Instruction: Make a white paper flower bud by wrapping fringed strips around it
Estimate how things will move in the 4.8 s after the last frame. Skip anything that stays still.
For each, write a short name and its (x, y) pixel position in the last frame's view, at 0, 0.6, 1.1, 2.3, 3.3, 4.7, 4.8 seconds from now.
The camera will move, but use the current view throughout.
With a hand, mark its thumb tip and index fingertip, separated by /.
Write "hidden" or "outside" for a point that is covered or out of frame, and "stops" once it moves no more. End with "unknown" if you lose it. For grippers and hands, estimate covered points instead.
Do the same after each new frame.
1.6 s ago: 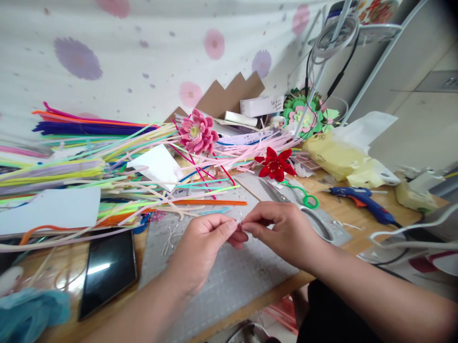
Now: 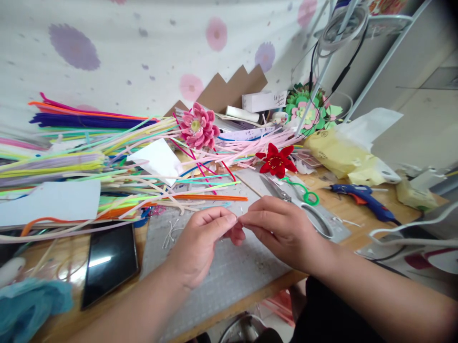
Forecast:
small white fringed paper bud: (238, 219) (236, 214) (236, 211) (238, 217) (238, 220) (229, 209) (229, 208)
left hand: (239, 216)/(240, 229) (237, 212)/(239, 222) (238, 212)/(240, 219) (234, 216)/(238, 220) (237, 217)/(240, 224) (233, 211)/(232, 215) (233, 211)/(232, 215)
right hand: (252, 223)/(236, 226) (269, 211)/(270, 206) (290, 190)/(298, 193) (242, 224)/(244, 221) (241, 220)/(243, 226) (375, 245)/(361, 234) (376, 250)/(358, 239)

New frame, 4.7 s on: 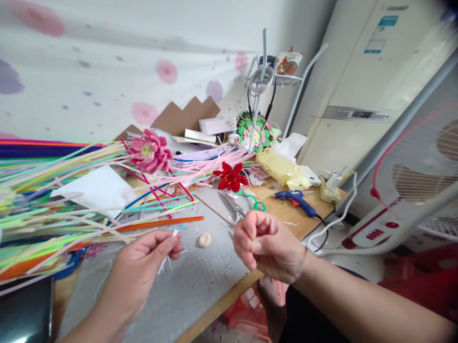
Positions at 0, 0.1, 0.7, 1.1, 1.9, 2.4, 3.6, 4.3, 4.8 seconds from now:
small white fringed paper bud: (174, 235) (174, 235) (181, 244) (187, 262) (184, 255) (182, 250) (180, 246) (176, 247) (174, 247)
left hand: (176, 237)/(177, 242) (177, 237)/(178, 241) (178, 246)/(182, 252) (185, 264)/(188, 275) (184, 257)/(190, 266) (182, 251)/(188, 258) (177, 247)/(183, 256) (178, 247)/(183, 254) (175, 244)/(181, 257)
right hand: (252, 247)/(255, 240) (253, 251)/(254, 244) (222, 301)/(218, 308) (186, 255)/(188, 253) (182, 256)/(183, 254) (186, 243)/(178, 252) (183, 246)/(176, 246) (182, 250)/(173, 255) (183, 251)/(168, 254)

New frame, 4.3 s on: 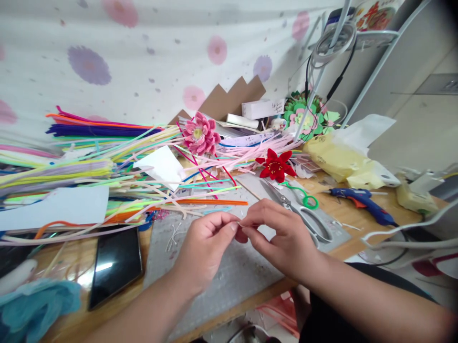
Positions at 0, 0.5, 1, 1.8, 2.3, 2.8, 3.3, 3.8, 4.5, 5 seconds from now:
small white fringed paper bud: (239, 223) (237, 223) (239, 223) (243, 230) (245, 233) (241, 222) (227, 216) (217, 211) stops
large silver scissors: (296, 209) (296, 209) (296, 209) (296, 209) (296, 209) (296, 209) (319, 218) (280, 266) (276, 260) (274, 258)
left hand: (238, 223)/(244, 231) (236, 220)/(242, 234) (236, 223)/(238, 233) (239, 229)/(243, 240) (242, 229)/(245, 236) (239, 221)/(239, 235) (230, 211)/(230, 221) (220, 206)/(220, 212) stops
right hand: (246, 227)/(240, 230) (245, 228)/(234, 228) (246, 220)/(244, 225) (249, 229)/(243, 234) (248, 229)/(251, 234) (295, 214)/(291, 209) (325, 229)/(312, 207) (287, 303)/(268, 276) (286, 277)/(266, 263) (287, 282)/(264, 271)

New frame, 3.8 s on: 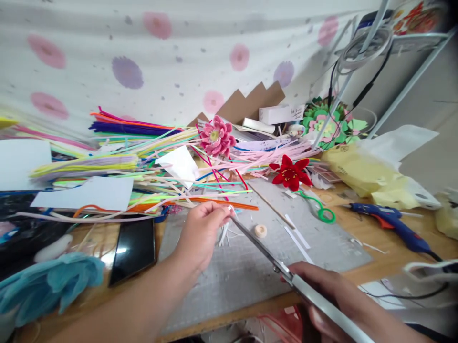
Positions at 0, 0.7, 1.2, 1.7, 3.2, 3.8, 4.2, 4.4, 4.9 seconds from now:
small white fringed paper bud: (229, 212) (232, 213) (231, 213) (226, 209) (252, 225) (251, 228) (250, 229) (250, 228) (253, 230)
large silver scissors: (290, 274) (284, 267) (283, 264) (304, 268) (311, 221) stops
left hand: (232, 207)/(231, 213) (234, 210)/(231, 215) (233, 210)/(230, 215) (228, 204)/(226, 207) (252, 224)/(248, 228) (251, 228)/(243, 230) stops
right hand: (294, 314)/(275, 284) (295, 288)/(274, 271) (296, 292)/(271, 278) (312, 286)/(293, 262) (254, 229)/(255, 228) (251, 231)/(254, 229) (251, 229)/(255, 231) (257, 228)/(254, 231) (263, 234)/(255, 237)

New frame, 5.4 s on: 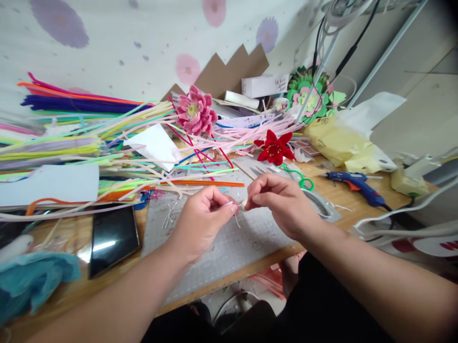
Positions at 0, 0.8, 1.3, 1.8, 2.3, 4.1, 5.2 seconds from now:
small white fringed paper bud: (237, 207) (229, 203) (229, 199) (222, 196) (213, 194) (219, 196) (223, 199)
blue hot glue gun: (357, 183) (356, 180) (356, 178) (327, 161) (295, 209) hidden (293, 215)
left hand: (237, 205)/(229, 208) (234, 199)/(226, 204) (233, 194)/(225, 199) (227, 191)/(219, 197) (218, 189)/(210, 196) (223, 191)/(215, 197) (228, 199)/(219, 203)
right hand: (254, 197)/(258, 196) (316, 174)/(315, 175) (364, 192)/(374, 194) (328, 177)/(323, 177) (271, 229)/(265, 211) unknown

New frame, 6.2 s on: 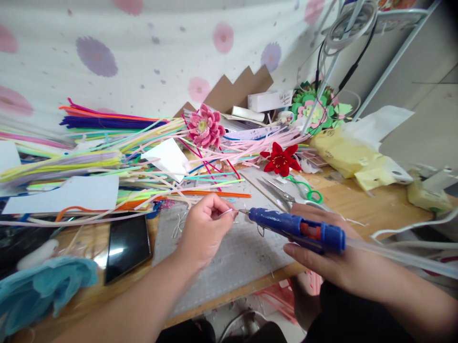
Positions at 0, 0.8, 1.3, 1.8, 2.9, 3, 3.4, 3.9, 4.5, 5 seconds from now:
small white fringed paper bud: (234, 212) (235, 212) (231, 212) (233, 212) (241, 220) (240, 220) (241, 219) (219, 224) (173, 232) (183, 247)
blue hot glue gun: (301, 228) (341, 194) (361, 179) (366, 187) (368, 197) stops
left hand: (237, 212)/(228, 217) (237, 210)/(229, 213) (235, 208)/(226, 215) (237, 209)/(228, 215) (241, 218)/(232, 222) (242, 218)/(233, 222) (240, 210)/(232, 217) (178, 211)/(169, 218) (64, 283)/(56, 291) outside
right hand: (286, 241)/(300, 249) (319, 202)/(319, 196) (343, 187)/(351, 189) (360, 194)/(381, 204) (243, 220)/(243, 222) (244, 219)/(244, 223) (251, 218)/(249, 223) (235, 222)/(235, 227) (185, 231)/(180, 233) (198, 243)/(191, 246)

